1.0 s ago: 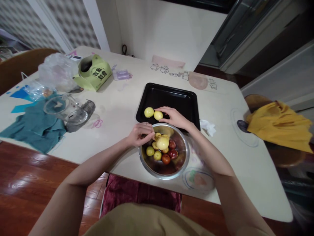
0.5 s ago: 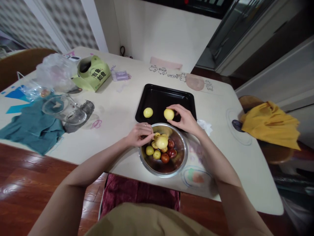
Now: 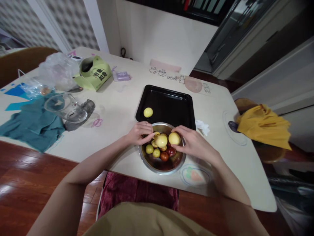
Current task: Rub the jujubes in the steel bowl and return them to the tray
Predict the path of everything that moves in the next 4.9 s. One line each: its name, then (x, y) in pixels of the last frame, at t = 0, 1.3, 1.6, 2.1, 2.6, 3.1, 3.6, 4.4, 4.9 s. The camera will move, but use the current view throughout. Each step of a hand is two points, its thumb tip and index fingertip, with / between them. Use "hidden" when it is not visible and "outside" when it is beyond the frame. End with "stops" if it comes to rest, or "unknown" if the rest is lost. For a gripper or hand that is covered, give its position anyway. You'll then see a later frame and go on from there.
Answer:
yellow lemon: (174, 138) (175, 145) (175, 145) (175, 145) (175, 145) (175, 145) (175, 145) (175, 145) (177, 143)
yellow lemon: (148, 112) (149, 112) (148, 105) (147, 108) (146, 109) (148, 112) (163, 143) (163, 155) (161, 157)
left hand: (155, 134)/(152, 141) (150, 117)/(154, 112) (151, 115)/(153, 106) (149, 113)/(151, 106) (146, 114)/(149, 106) (152, 116)/(148, 110) (165, 154)/(170, 141) (164, 165)/(171, 154) (162, 167)/(168, 156)
right hand: (172, 144)/(171, 135) (184, 133)/(175, 129) (184, 133)/(175, 131) (184, 133)/(175, 132) (184, 133)/(176, 132) (184, 133)/(176, 133) (184, 133)/(176, 133) (180, 137)/(174, 134) (172, 153)/(168, 137)

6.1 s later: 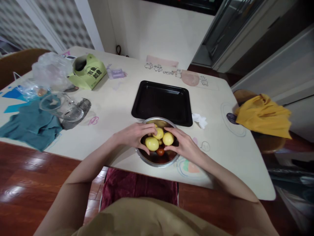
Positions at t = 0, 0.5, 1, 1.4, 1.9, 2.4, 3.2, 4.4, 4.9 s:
left hand: (153, 154)/(155, 137) (151, 153)/(152, 138) (155, 153)/(153, 139) (153, 154)/(152, 139) (153, 138)/(153, 131) (145, 115)/(150, 110) (147, 125)/(153, 116) stops
right hand: (163, 149)/(163, 129) (166, 148)/(165, 129) (165, 146)/(165, 130) (170, 138)/(169, 128) (180, 125)/(173, 124) (175, 126)/(169, 121) (172, 128)/(167, 122) (177, 124)/(173, 125) (170, 132)/(170, 135)

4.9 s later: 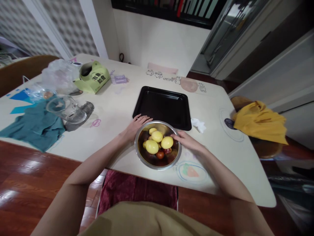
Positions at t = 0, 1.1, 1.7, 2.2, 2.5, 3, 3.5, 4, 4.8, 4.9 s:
steel bowl: (158, 145) (179, 115) (178, 111) (180, 110) (181, 109) (182, 107) (185, 107) (193, 101) (161, 162) (160, 161)
yellow lemon: (167, 142) (185, 117) (181, 114) (176, 113) (175, 113) (165, 139) (155, 192) (158, 151) (144, 133) (141, 126)
yellow lemon: (152, 147) (166, 112) (163, 112) (157, 120) (142, 120) stops
yellow lemon: (157, 136) (180, 108) (173, 109) (166, 112) (164, 114) (156, 123) stops
left hand: (147, 131)/(152, 120) (147, 126)/(150, 125) (148, 131)/(152, 129) (151, 133)/(154, 131) (151, 133)/(154, 131) (151, 133)/(153, 130) (162, 192)/(164, 191) (161, 156)/(164, 150) (150, 136)/(152, 132) (149, 129)/(150, 122)
right hand: (170, 135)/(169, 138) (191, 119)/(193, 123) (190, 114)/(189, 115) (193, 113)/(191, 115) (194, 113)/(193, 109) (196, 112)/(199, 104) (198, 112)/(200, 106) (208, 108)/(206, 108) (170, 147)/(166, 145) (168, 147)/(165, 146)

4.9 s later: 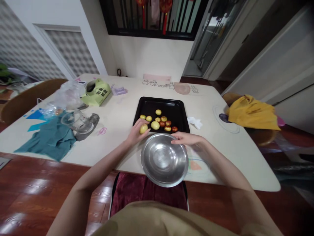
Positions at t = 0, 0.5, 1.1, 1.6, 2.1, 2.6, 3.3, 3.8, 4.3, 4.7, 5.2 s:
steel bowl: (164, 159) (164, 159) (164, 159) (164, 161) (162, 152) stops
yellow lemon: (143, 129) (151, 120) stops
red jujube: (175, 129) (175, 129) (174, 127) (164, 141) (163, 141) (163, 141) (158, 152) stops
red and yellow jujube: (168, 129) (168, 129) (168, 129) (168, 129) (168, 129) (168, 129) (171, 128) (173, 128) (167, 131) (162, 141) (161, 145)
left hand: (151, 130)/(151, 124) (154, 125)/(154, 115) (152, 126)/(154, 117) (149, 144)/(157, 145) (146, 137)/(151, 140) (148, 140)/(152, 143) stops
right hand: (170, 144)/(167, 145) (175, 125)/(175, 125) (171, 129)/(171, 127) (164, 146)/(159, 140) (163, 145)/(158, 143) (164, 139)/(160, 137) (171, 130)/(163, 128) (172, 129)/(170, 126) (168, 135)/(164, 128) (162, 144)/(157, 143) (172, 128)/(166, 125)

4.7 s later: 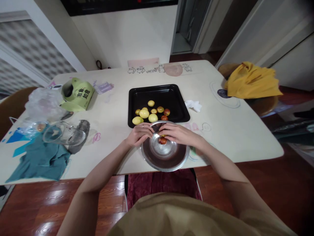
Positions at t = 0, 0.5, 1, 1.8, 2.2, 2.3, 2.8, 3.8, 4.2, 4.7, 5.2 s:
red jujube: (164, 118) (164, 118) (168, 116) (173, 114) (160, 139) (160, 140) (159, 140) (156, 141) stops
yellow-green jujube: (151, 103) (151, 103) (151, 103) (151, 103) (151, 103) (151, 103) (151, 103) (152, 102) (161, 126) (160, 134) (163, 138)
left hand: (148, 136)/(153, 140) (149, 136)/(153, 140) (149, 136)/(153, 140) (149, 136)/(152, 140) (148, 136)/(152, 140) (148, 135)/(152, 140) (148, 135)/(152, 141) (152, 105)/(155, 101) (165, 131)/(166, 123) (161, 138)/(164, 133) (161, 135)/(163, 134)
right hand: (163, 138)/(158, 137) (170, 119)/(164, 117) (167, 121)/(159, 119) (170, 119)/(167, 113) (160, 144)/(153, 142) (160, 145)/(153, 143) (159, 143)/(153, 141) (173, 117)/(170, 123) (173, 117)/(172, 123) (173, 117)/(172, 123) (171, 114)/(168, 114)

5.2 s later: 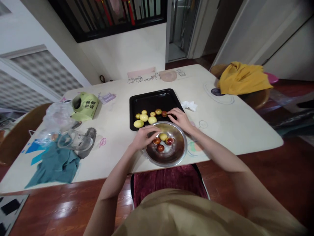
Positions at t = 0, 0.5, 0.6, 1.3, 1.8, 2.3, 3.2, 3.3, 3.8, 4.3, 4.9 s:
dark red jujube: (164, 114) (164, 113) (164, 112) (171, 124) (169, 137) (169, 140) stops
yellow-brown jujube: (138, 116) (138, 116) (138, 116) (138, 116) (138, 116) (138, 116) (138, 116) (138, 116) (138, 115) (141, 118) (160, 141)
left hand: (160, 134)/(162, 133) (160, 133)/(161, 134) (160, 133)/(161, 133) (160, 137)/(163, 137) (161, 139)/(164, 140) (161, 139)/(164, 140) (134, 117)/(137, 113) (135, 117)/(138, 112) (138, 119)/(141, 114) (145, 121)/(144, 115) (161, 145)/(167, 139)
right hand: (168, 115)/(166, 116) (163, 116)/(163, 111) (162, 116)/(161, 112) (171, 128)/(168, 122) (171, 139)/(164, 136) (170, 139)/(166, 138) (180, 144)/(173, 147) stops

